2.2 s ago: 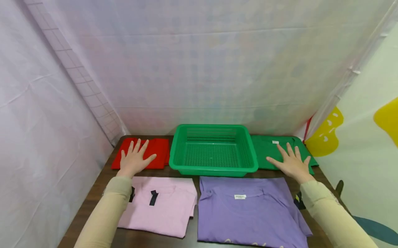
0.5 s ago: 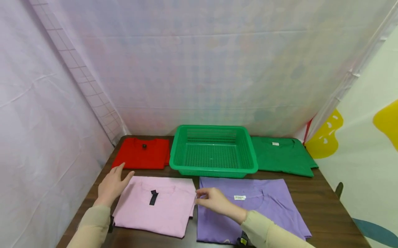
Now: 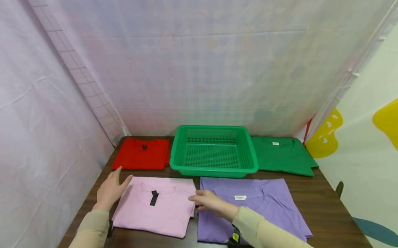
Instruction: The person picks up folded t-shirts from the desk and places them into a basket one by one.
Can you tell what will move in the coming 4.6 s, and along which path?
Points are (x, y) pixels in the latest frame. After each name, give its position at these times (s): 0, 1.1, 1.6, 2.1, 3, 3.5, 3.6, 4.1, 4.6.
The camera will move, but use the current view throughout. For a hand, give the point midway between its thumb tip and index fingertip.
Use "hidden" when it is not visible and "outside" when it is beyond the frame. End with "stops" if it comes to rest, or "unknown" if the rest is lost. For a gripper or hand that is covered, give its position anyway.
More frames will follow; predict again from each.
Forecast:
pink folded t-shirt: (157, 205) (155, 206) (155, 206) (154, 207) (152, 207) (148, 207) (147, 207) (145, 207) (144, 205)
left hand: (134, 170) (136, 186) (135, 188) unknown
right hand: (199, 194) (195, 192) (192, 195) (191, 198) stops

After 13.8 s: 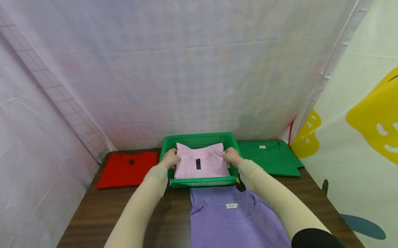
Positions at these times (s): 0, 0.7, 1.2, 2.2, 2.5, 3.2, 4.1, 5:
left hand: (185, 153) (183, 155) (182, 158) (187, 156) (188, 159) (186, 151) (187, 178) (198, 204)
right hand: (232, 157) (228, 159) (227, 156) (225, 154) (224, 156) (229, 150) (276, 184) (283, 202)

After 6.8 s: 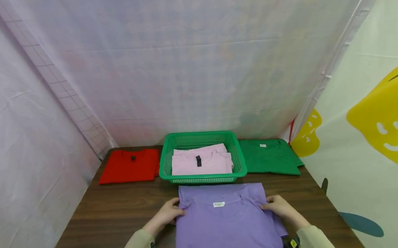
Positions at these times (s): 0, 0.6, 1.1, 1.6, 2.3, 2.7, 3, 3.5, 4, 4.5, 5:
purple folded t-shirt: (226, 218) (216, 219) (211, 219) (212, 219) (211, 219) (211, 218) (210, 219) (209, 218) (208, 218) (208, 216) (207, 209)
left hand: (189, 204) (179, 205) (175, 205) (177, 206) (175, 206) (175, 205) (173, 205) (170, 204) (167, 203) (165, 202) (164, 194)
right hand: (266, 203) (258, 205) (254, 205) (255, 206) (254, 205) (255, 203) (255, 203) (256, 203) (257, 202) (258, 200) (257, 193)

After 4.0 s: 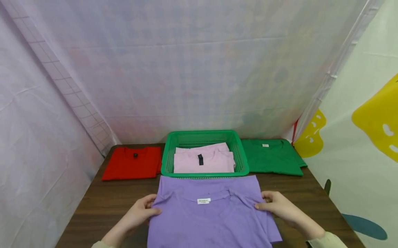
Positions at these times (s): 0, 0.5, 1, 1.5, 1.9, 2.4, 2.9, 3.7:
purple folded t-shirt: (209, 216) (209, 215) (208, 207) (208, 194) (207, 184) (206, 173) (205, 160) hidden
left hand: (169, 201) (167, 200) (166, 192) (167, 181) (168, 172) (169, 163) (171, 150) unknown
right hand: (259, 202) (259, 200) (258, 193) (256, 179) (253, 170) (250, 160) (246, 147) unknown

